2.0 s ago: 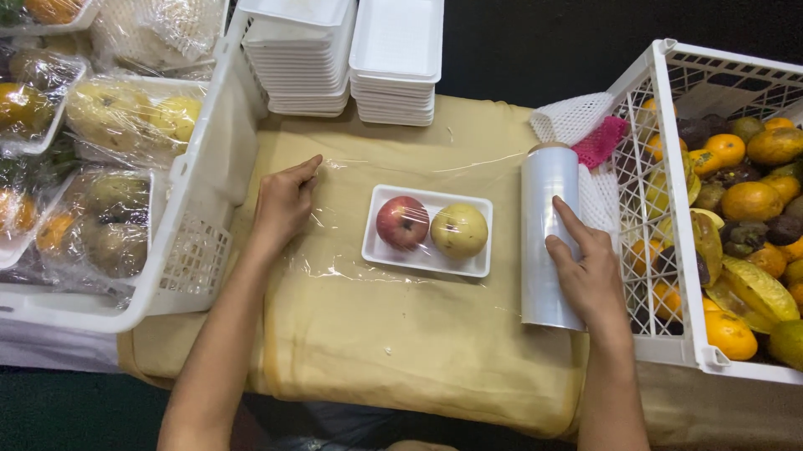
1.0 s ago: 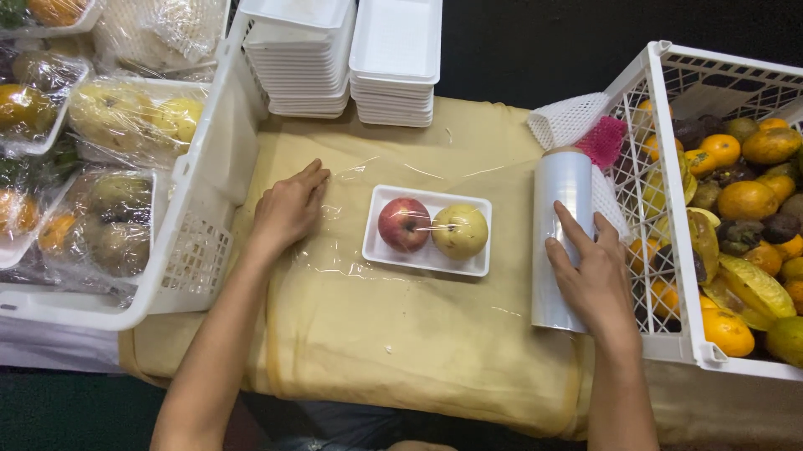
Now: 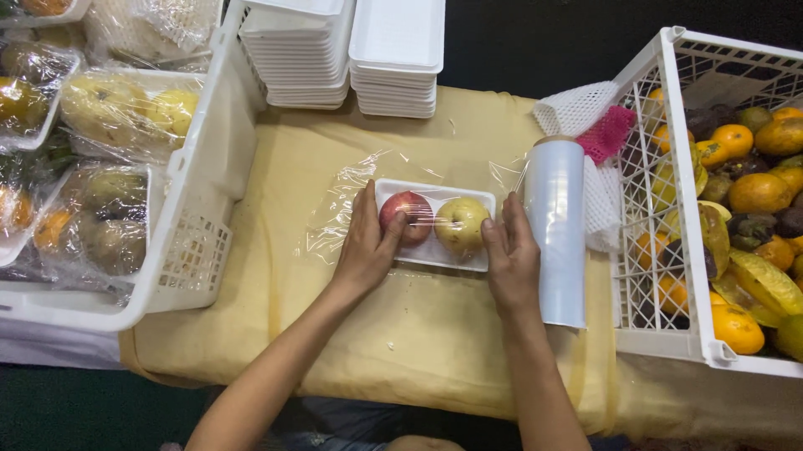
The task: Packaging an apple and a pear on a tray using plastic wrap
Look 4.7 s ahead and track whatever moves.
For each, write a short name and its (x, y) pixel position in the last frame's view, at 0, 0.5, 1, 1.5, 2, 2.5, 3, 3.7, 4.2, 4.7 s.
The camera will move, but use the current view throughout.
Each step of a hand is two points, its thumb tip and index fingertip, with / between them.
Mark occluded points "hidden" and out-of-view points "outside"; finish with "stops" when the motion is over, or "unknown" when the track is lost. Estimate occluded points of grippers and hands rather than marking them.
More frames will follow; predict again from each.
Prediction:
white tray with apple and pear: (433, 225) (435, 223) (437, 223) (441, 223) (444, 221) (442, 221) (437, 224) (441, 219) (432, 206) (412, 187)
roll of plastic wrap: (555, 233) (555, 233) (555, 233) (555, 233) (555, 233) (555, 233) (555, 233) (565, 239) (553, 228) (482, 222)
left hand: (407, 213)/(373, 182) (414, 219)/(376, 175) (425, 227)/(383, 166) (428, 226)/(402, 167) (427, 222)/(391, 158) (436, 234)/(413, 178) (419, 219)/(394, 170) (409, 209)/(387, 163) (388, 204)/(366, 153) (347, 177)/(329, 130)
right hand: (486, 220)/(515, 194) (478, 222)/(501, 201) (490, 224)/(501, 202) (496, 223)/(504, 201) (498, 224)/(506, 201) (494, 226)/(508, 202) (531, 239)/(552, 194) (567, 232)/(591, 198) (559, 227)/(580, 194) (495, 217)/(507, 185)

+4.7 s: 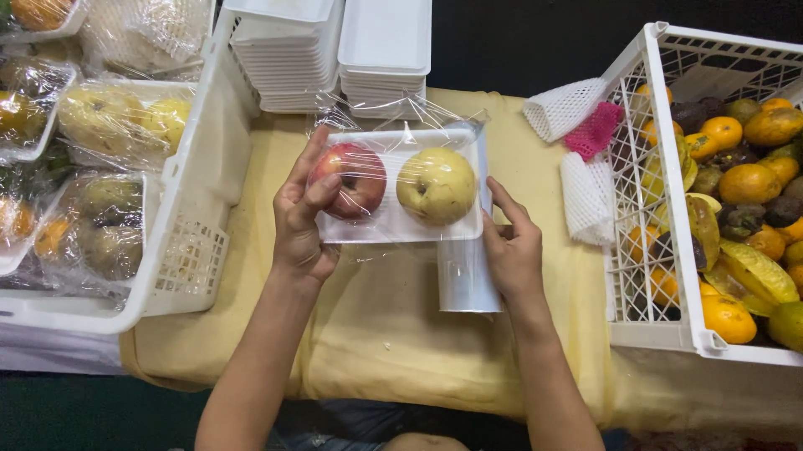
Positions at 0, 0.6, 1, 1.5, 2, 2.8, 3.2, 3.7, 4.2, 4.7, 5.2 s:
white tray with apple and pear: (399, 185) (396, 181) (402, 184) (414, 182) (420, 183) (407, 176) (411, 172) (427, 171) (460, 173) (502, 179) (511, 198)
roll of plastic wrap: (468, 218) (445, 220) (397, 225) (397, 225) (397, 225) (397, 225) (397, 225) (397, 225) (397, 225) (372, 227) (358, 227)
left hand: (334, 178)/(317, 133) (329, 174)/(314, 129) (334, 176)/(320, 131) (345, 175)/(331, 132) (354, 178)/(335, 134) (340, 175)/(313, 131) (304, 185)/(362, 151) (358, 192)/(343, 162) (394, 221)/(388, 183) (359, 211)/(365, 186) (360, 217)/(368, 184)
right hand: (485, 214)/(496, 181) (498, 213)/(491, 186) (543, 219)/(523, 159) (538, 206)/(509, 139) (536, 177)/(511, 124) (469, 148)/(482, 99) (490, 144)/(484, 109) (514, 145)/(500, 115) (555, 152)/(525, 127) (601, 166)/(562, 143) (590, 173)/(559, 154)

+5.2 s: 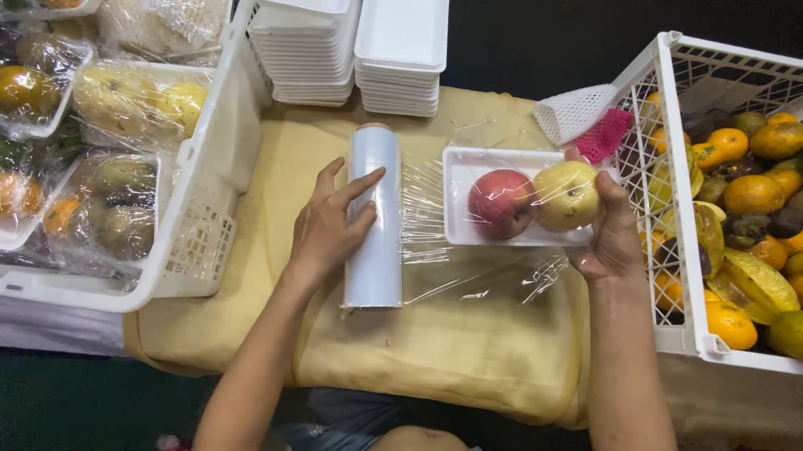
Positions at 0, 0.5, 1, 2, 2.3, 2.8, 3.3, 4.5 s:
white tray with apple and pear: (522, 197) (513, 214) (506, 220) (410, 211) stops
roll of plastic wrap: (374, 215) (366, 214) (366, 214) (365, 213) (363, 214) (363, 196) (385, 178) (454, 156)
left hand: (374, 207)/(382, 175) (389, 210)/(356, 152) (388, 209)/(355, 151) (385, 209)/(355, 152) (385, 209)/(353, 152) (369, 178)/(338, 127) (386, 151)/(359, 100) (458, 128)/(425, 54)
right hand: (604, 174)/(572, 155) (578, 191)/(563, 171) (553, 203)/(554, 178) (426, 247)/(430, 223) (427, 242)/(425, 238) (432, 242)/(429, 237) (564, 217)/(577, 201) (464, 213)/(462, 212)

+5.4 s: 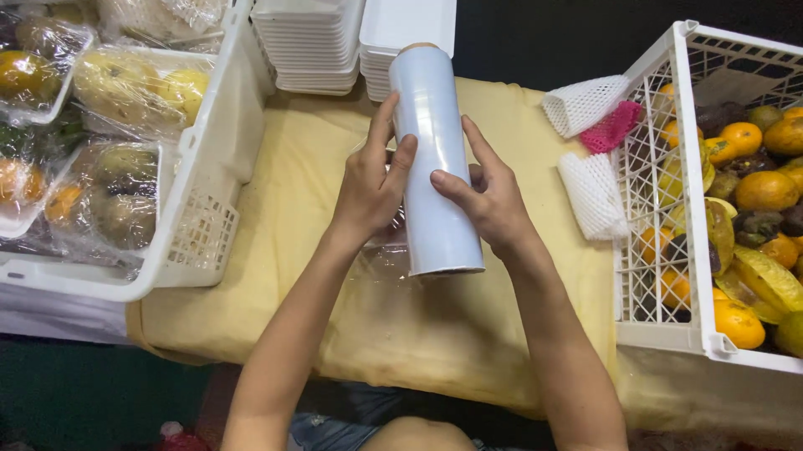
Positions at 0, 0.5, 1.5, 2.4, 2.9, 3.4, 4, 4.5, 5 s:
roll of plastic wrap: (434, 160) (465, 155) (525, 179) (524, 187) stops
left hand: (410, 137)/(394, 91) (425, 196)/(421, 150) (442, 216)/(439, 162) (440, 215)/(437, 163) (476, 198)/(480, 181) (483, 189)/(489, 183) (474, 192)/(492, 188) (471, 189)/(495, 182) (487, 186)/(502, 189)
right hand: (434, 175)/(465, 121) (477, 157)/(491, 107) (530, 188)/(549, 145) (515, 203)/(538, 161) (506, 199)/(511, 169) (506, 204)/(503, 182) (506, 207)/(507, 189) (502, 213)/(504, 204) (535, 198)/(532, 170)

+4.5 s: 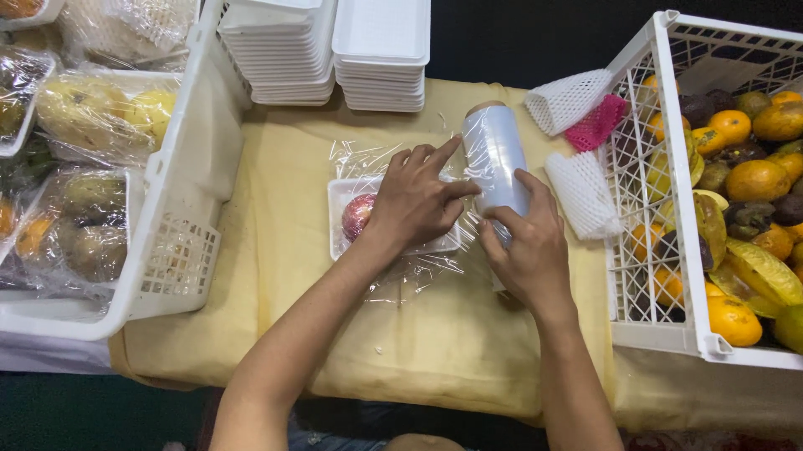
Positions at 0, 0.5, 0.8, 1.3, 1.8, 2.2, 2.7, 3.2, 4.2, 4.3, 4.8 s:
left hand: (453, 199)/(477, 191) (467, 197)/(482, 199) (493, 223)/(496, 216) (485, 242)/(480, 240) (499, 241)/(487, 242) (491, 260)/(479, 254) (498, 262)/(493, 257) (467, 283)/(444, 287) (479, 186)/(489, 184) (472, 177)/(483, 180) (460, 160)/(472, 159)
right hand: (485, 223)/(487, 214) (518, 207)/(513, 178) (516, 204)/(519, 170) (510, 205)/(510, 175) (508, 205)/(509, 176) (508, 205)/(510, 175) (508, 204)/(510, 176) (508, 205)/(508, 176) (508, 202)/(507, 173) stops

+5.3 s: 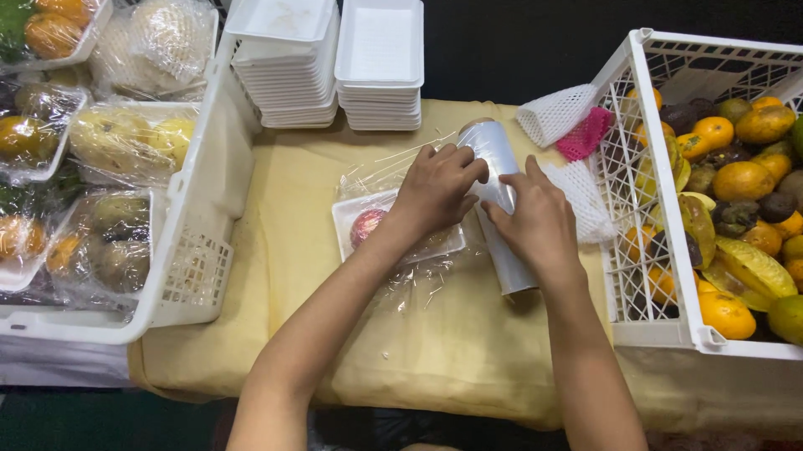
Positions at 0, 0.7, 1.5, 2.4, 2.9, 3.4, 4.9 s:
left hand: (472, 198)/(477, 177) (473, 177)/(481, 182) (463, 177)/(468, 194) (463, 177)/(472, 190) (475, 182)/(463, 205) (472, 193)/(479, 185) (469, 187)/(473, 177)
right hand: (488, 206)/(497, 175) (499, 185)/(496, 178) (490, 188)/(488, 187) (489, 191)/(492, 162) (488, 195)/(485, 163) (497, 208)/(494, 157) (494, 180)/(490, 154)

